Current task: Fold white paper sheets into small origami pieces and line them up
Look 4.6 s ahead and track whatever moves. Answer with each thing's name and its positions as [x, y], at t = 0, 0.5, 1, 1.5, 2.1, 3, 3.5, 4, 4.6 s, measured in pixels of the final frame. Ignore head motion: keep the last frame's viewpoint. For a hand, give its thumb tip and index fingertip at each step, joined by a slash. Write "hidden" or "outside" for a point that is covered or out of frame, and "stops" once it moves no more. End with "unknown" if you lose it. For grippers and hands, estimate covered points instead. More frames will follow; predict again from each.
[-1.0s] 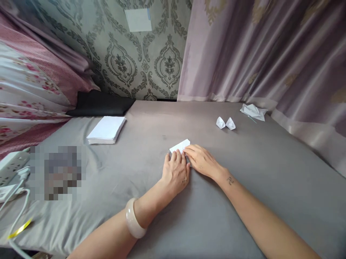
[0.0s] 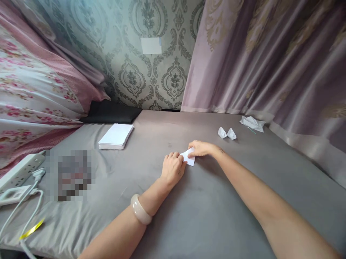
left hand: [186, 161]/[183, 163] [187, 162]/[186, 154] [186, 162]/[187, 155] [187, 162]/[188, 156] [187, 162]/[188, 154] [187, 163]/[185, 155] [187, 162]/[186, 155] [187, 162]/[188, 153] [187, 160]/[187, 160]

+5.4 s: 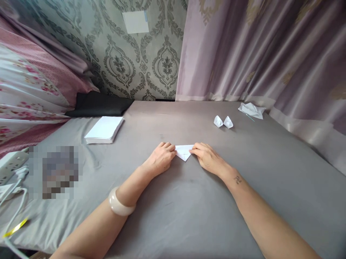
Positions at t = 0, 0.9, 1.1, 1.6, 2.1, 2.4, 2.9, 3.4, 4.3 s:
left hand: [174, 155]/[176, 158] [175, 146]/[172, 155] [176, 148]/[174, 146] [178, 153]/[178, 148] [185, 152]/[184, 153] [183, 148]/[183, 149] [179, 154]/[178, 156] [175, 149]/[173, 153] [175, 149]/[171, 153]
right hand: [197, 152]/[187, 155] [189, 150]/[191, 155] [189, 150]/[187, 146] [189, 152]/[184, 140] [189, 153]/[187, 155] [192, 148]/[190, 152] [188, 155]/[187, 158] [192, 150]/[193, 156] [191, 150]/[196, 157]

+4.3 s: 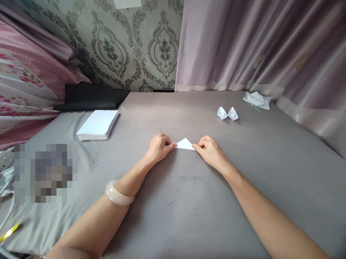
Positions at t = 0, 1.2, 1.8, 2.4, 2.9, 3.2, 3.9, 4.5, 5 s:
white folded paper piece: [185, 145] [185, 145] [186, 144] [186, 145] [188, 142] [193, 144] [190, 148] [189, 151] [190, 152]
left hand: [176, 144]/[172, 148] [175, 144]/[176, 141] [178, 157]/[181, 150] [177, 148]/[177, 147] [177, 142]/[178, 145] [186, 150]/[185, 156] [190, 148]/[187, 145] [187, 145]/[188, 146] [188, 147]/[189, 147]
right hand: [194, 145]/[199, 153] [196, 147]/[199, 150] [181, 164]/[182, 147] [196, 150]/[194, 150] [196, 145]/[191, 139] [198, 142]/[193, 143] [192, 147]/[190, 151] [196, 145]/[191, 143] [193, 146]/[188, 142]

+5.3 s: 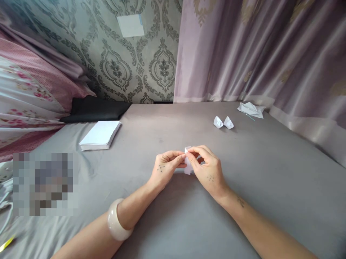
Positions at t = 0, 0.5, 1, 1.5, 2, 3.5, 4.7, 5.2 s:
white folded paper piece: [188, 161] [189, 163] [189, 164] [188, 166] [187, 170] [178, 171] [197, 173] [185, 145]
left hand: [187, 156]/[187, 156] [188, 157]/[188, 157] [187, 155]/[188, 155] [186, 155]/[189, 156] [184, 154]/[184, 158] [180, 151]/[178, 155] [183, 161]/[191, 157] [188, 158]/[185, 164]
right hand: [190, 154]/[186, 153] [190, 153]/[187, 155] [189, 153]/[187, 159] [188, 153]/[190, 155] [186, 155]/[185, 155] [186, 165]/[176, 161] [188, 157]/[192, 160] [186, 153]/[185, 158]

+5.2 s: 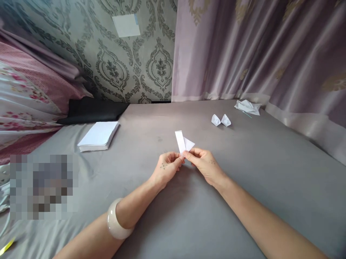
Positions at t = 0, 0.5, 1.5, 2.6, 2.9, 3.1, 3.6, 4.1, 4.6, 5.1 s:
white folded paper piece: [184, 143] [181, 150] [187, 158] [186, 162] [188, 165] [186, 168] [192, 171] [185, 166] [182, 167] [181, 167]
left hand: [187, 155]/[184, 162] [177, 146]/[174, 146] [184, 153]/[184, 150] [181, 150]/[183, 153] [181, 150]/[184, 152] [181, 150]/[183, 152] [183, 152]/[184, 153] [183, 151]/[183, 153] stops
right hand: [184, 151]/[184, 155] [180, 155]/[181, 160] [188, 149]/[187, 151] [191, 156]/[180, 154] [193, 155]/[181, 154] [187, 158]/[181, 154] [187, 153]/[184, 156] [184, 151]/[184, 155] [183, 152]/[184, 150] [183, 153]/[180, 152]

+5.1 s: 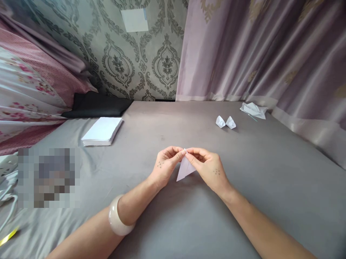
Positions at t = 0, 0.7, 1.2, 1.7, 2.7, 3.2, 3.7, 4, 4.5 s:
white folded paper piece: [185, 168] [184, 167] [187, 163] [191, 159] [193, 152] [192, 152] [185, 143] [191, 144] [189, 147]
left hand: [187, 151]/[185, 155] [188, 150]/[187, 152] [190, 146]/[185, 150] [186, 140]/[181, 149] [192, 148]/[191, 145] [193, 154]/[191, 148] [182, 149]/[184, 147] [185, 150]/[188, 148] [181, 150]/[184, 151]
right hand: [188, 154]/[185, 153] [186, 150]/[184, 155] [188, 149]/[186, 155] [184, 145]/[192, 152] [194, 138]/[191, 145] [193, 140]/[190, 148] [185, 147]/[186, 143] [188, 147]/[186, 149] [188, 147]/[185, 142]

